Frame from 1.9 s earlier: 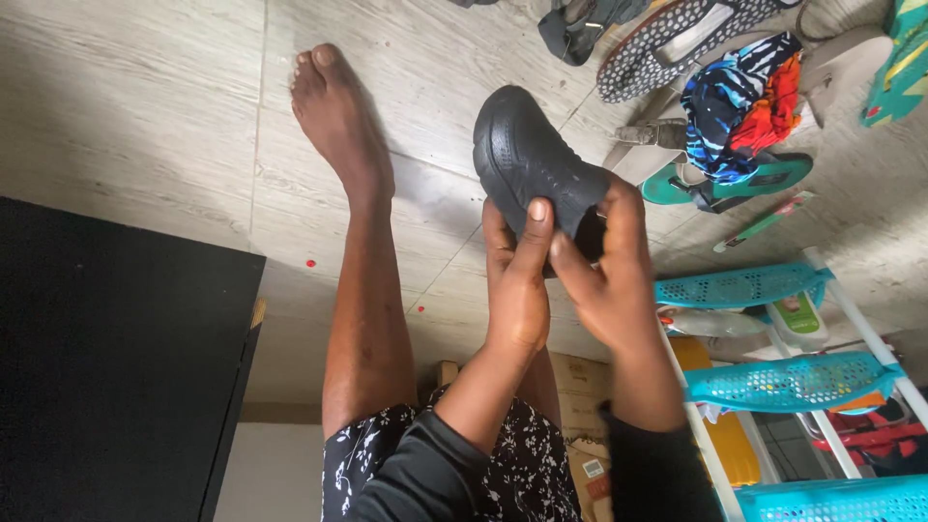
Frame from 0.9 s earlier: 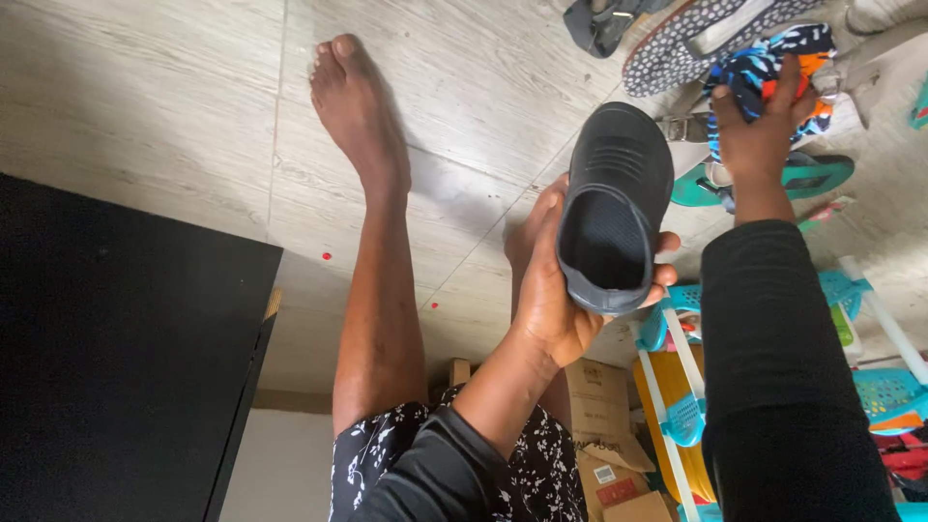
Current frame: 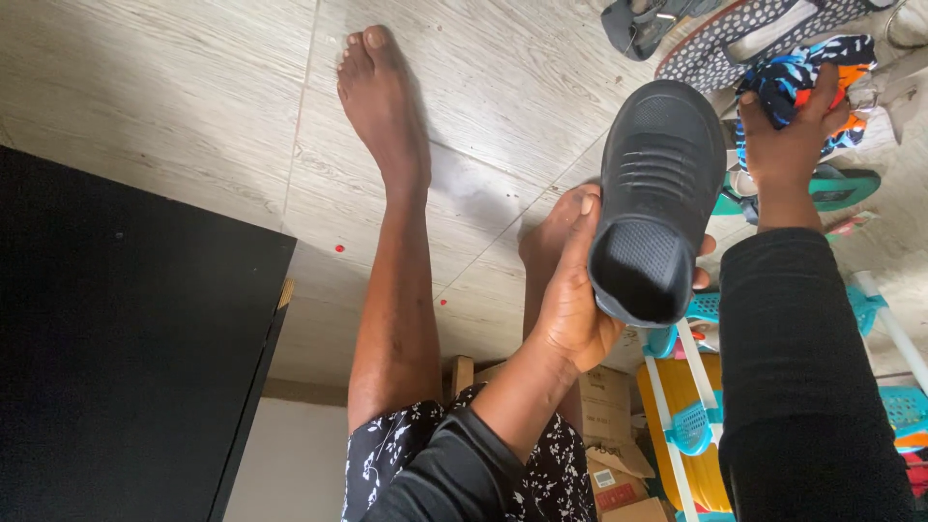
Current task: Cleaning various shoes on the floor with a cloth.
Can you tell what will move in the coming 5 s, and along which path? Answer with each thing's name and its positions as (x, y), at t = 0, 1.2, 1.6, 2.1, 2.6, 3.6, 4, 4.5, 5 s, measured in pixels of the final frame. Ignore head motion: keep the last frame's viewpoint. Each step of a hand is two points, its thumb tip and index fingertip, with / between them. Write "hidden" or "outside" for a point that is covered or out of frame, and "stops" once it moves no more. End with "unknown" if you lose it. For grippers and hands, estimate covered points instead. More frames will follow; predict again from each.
black rubber shoe: (655, 200) (626, 169) (697, 188) (717, 211) (604, 186) (596, 227) (600, 250) (597, 224) (599, 223)
colourful patterned cloth: (800, 84) hidden (675, 311) (661, 313) outside (764, 97) (871, 115) (892, 157) (862, 117)
left hand: (579, 198)/(682, 215) (583, 200)/(610, 200) (670, 228)/(644, 205) (700, 270)/(653, 205) (546, 202)/(593, 186) (531, 233)/(619, 229) (535, 231)/(639, 230) (529, 227)/(622, 213) (529, 224)/(627, 211)

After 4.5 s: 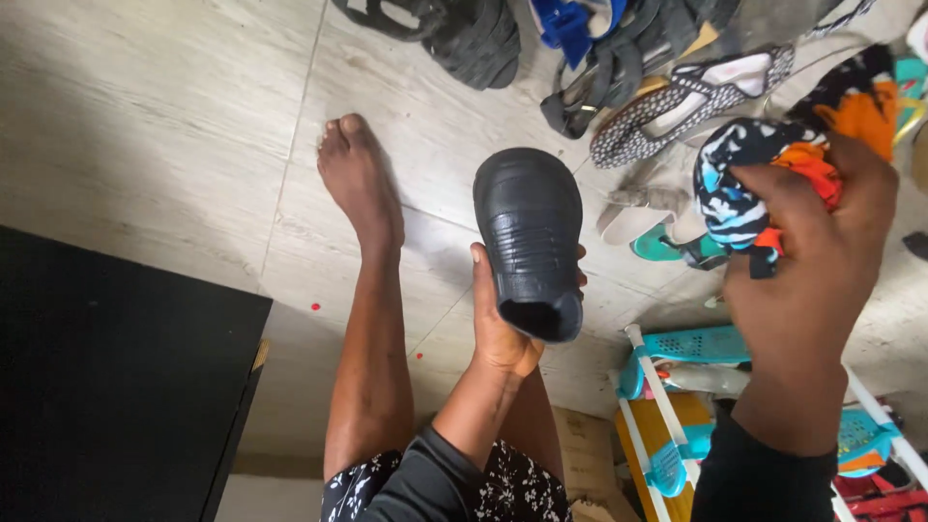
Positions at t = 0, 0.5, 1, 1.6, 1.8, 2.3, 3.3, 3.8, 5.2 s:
black rubber shoe: (529, 241) (530, 240) (527, 266) (496, 214) (487, 231) (581, 113) hidden hidden hidden
colourful patterned cloth: (776, 167) (744, 135) (741, 124) (721, 182) (711, 192) (717, 248) stops
left hand: (467, 248)/(551, 230) (466, 246)/(555, 228) (511, 257)/(575, 284) (448, 246)/(512, 218) (451, 260)/(491, 235) (382, 307)/(397, 246) (288, 346)/(312, 240) (303, 315)/(321, 216) (311, 284)/(332, 207)
right hand: (734, 239)/(733, 188) (715, 218)/(713, 164) (697, 188)/(704, 149) (690, 224)/(702, 186) (663, 237)/(703, 182) (556, 251)/(569, 218) unknown

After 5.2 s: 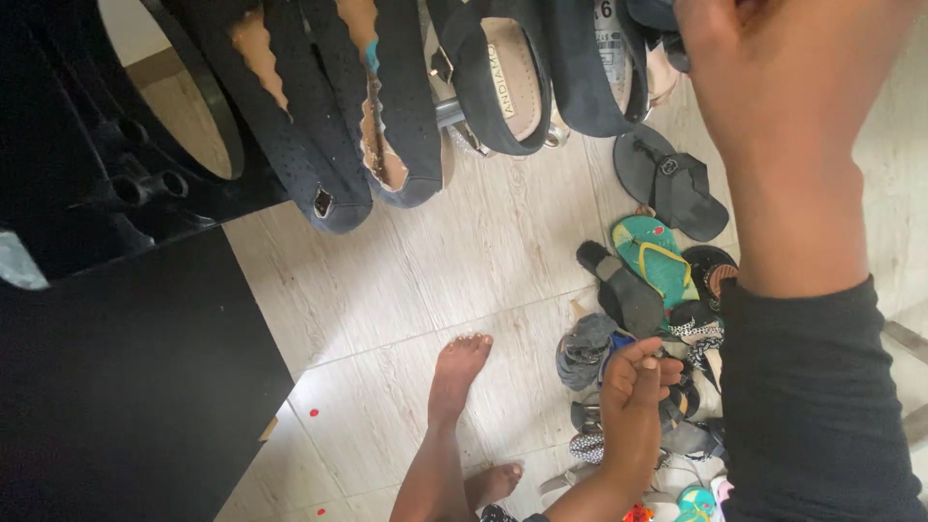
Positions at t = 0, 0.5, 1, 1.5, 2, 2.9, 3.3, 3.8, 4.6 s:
black rubber shoe: (657, 15) (699, 35) (609, 40) hidden hidden hidden hidden hidden hidden
colourful patterned cloth: (637, 513) (637, 513) (637, 513) (637, 513) (637, 513) (640, 490) (641, 505) outside (614, 510)
left hand: (651, 361)/(658, 347) (654, 361)/(661, 349) (647, 365)/(654, 352) (648, 376)/(654, 362) (631, 426)/(634, 446) (628, 497)/(621, 470) (629, 515)/(624, 500) outside/(640, 520) (636, 519)/(619, 488)
right hand: (713, 0)/(731, 19) (676, 43)/(681, 49) (655, 53)/(663, 55) (706, 76)/(725, 90) (738, 354)/(742, 353) (603, 473)/(656, 480) outside outside outside/(671, 507)

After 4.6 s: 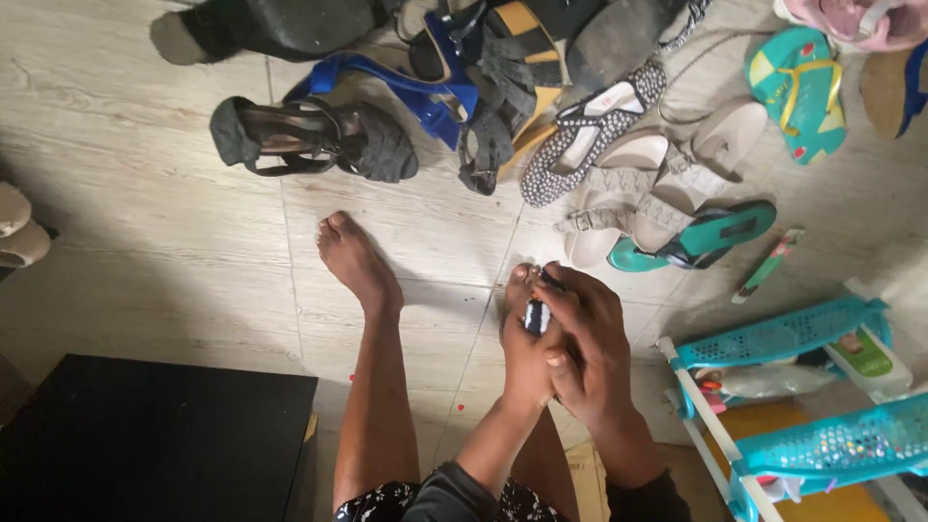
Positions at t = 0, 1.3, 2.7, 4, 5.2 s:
colourful patterned cloth: (538, 312) (562, 342) (365, 203) (531, 338) (720, 194)
black strappy high-heeled sandal: (315, 139) (315, 139) (315, 139) (536, 239) (461, 209)
left hand: (565, 298)/(544, 270) (516, 274)/(536, 267) (433, 282)/(411, 255) (511, 294)/(473, 250) (443, 262)/(457, 258)
right hand: (549, 351)/(544, 281) (559, 347)/(548, 288) (387, 202)/(412, 98) (538, 367)/(535, 294) (683, 227)/(721, 193)

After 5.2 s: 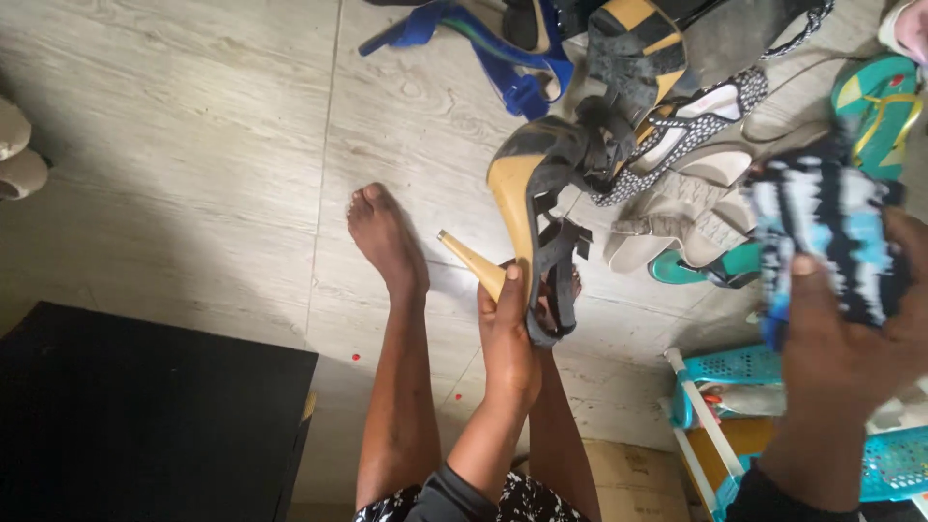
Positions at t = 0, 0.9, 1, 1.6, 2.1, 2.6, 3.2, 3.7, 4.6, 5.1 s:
colourful patterned cloth: (824, 239) (685, 54) (658, 55) (675, 133) (620, 327) (545, 337) (573, 394) (602, 378) (593, 296) (543, 431)
black strappy high-heeled sandal: (534, 218) (508, 215) (498, 211) (492, 207) (499, 235) (585, 216) (579, 282) (532, 266) (502, 232) (518, 247)
left hand: (510, 268)/(518, 265) (467, 270)/(512, 266) (460, 270)/(504, 261) (456, 267)/(519, 259) (463, 280)/(516, 270) (476, 285)/(474, 273) (568, 297)/(541, 279) (543, 298)/(553, 311) (513, 276)/(524, 260) (551, 277)/(519, 251)
right hand: (772, 264)/(816, 238) (679, 107)/(686, 77) (657, 94)/(670, 51) (679, 166)/(718, 116) (632, 306)/(591, 229) (563, 339)/(561, 267) (578, 404)/(585, 351) (612, 384)/(628, 315) (612, 312)/(625, 281) (523, 396)/(540, 341)

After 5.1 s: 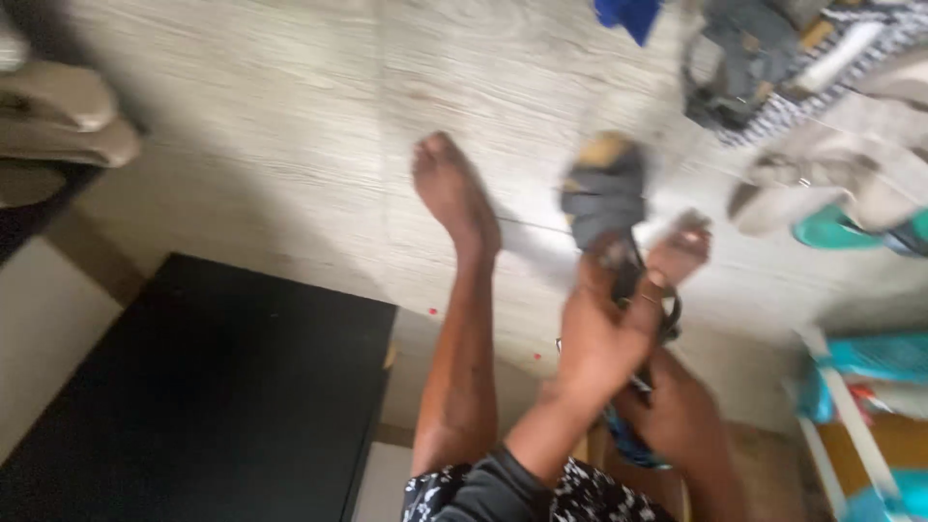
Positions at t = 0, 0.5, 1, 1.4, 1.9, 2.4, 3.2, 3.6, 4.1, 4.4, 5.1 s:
colourful patterned cloth: (631, 438) (565, 334) (614, 388) (600, 419) (542, 409) (577, 364) (559, 378) (555, 383) (562, 376) (563, 384) (569, 359)
black strappy high-heeled sandal: (616, 232) (614, 208) (627, 236) (647, 285) (517, 226) (594, 144) (571, 150) (590, 149) (619, 129) (574, 145) (593, 211)
left hand: (654, 275)/(616, 238) (681, 282)/(637, 235) (548, 233)/(535, 217) (482, 215)/(489, 222) (458, 216)/(448, 204) (565, 197)/(562, 171) (518, 179)/(528, 171) (535, 178)/(544, 164) (540, 173)/(554, 155) (512, 181)/(524, 166) (532, 265)/(545, 256)
right hand: (610, 395)/(636, 337) (587, 390)/(605, 354) (620, 401)/(631, 365) (622, 409)/(607, 359) (580, 409)/(557, 352) (599, 354)/(595, 317) (580, 360)/(577, 329) (573, 361)/(573, 333) (580, 363)/(577, 336) (584, 366)/(579, 338) (597, 351)/(573, 342)

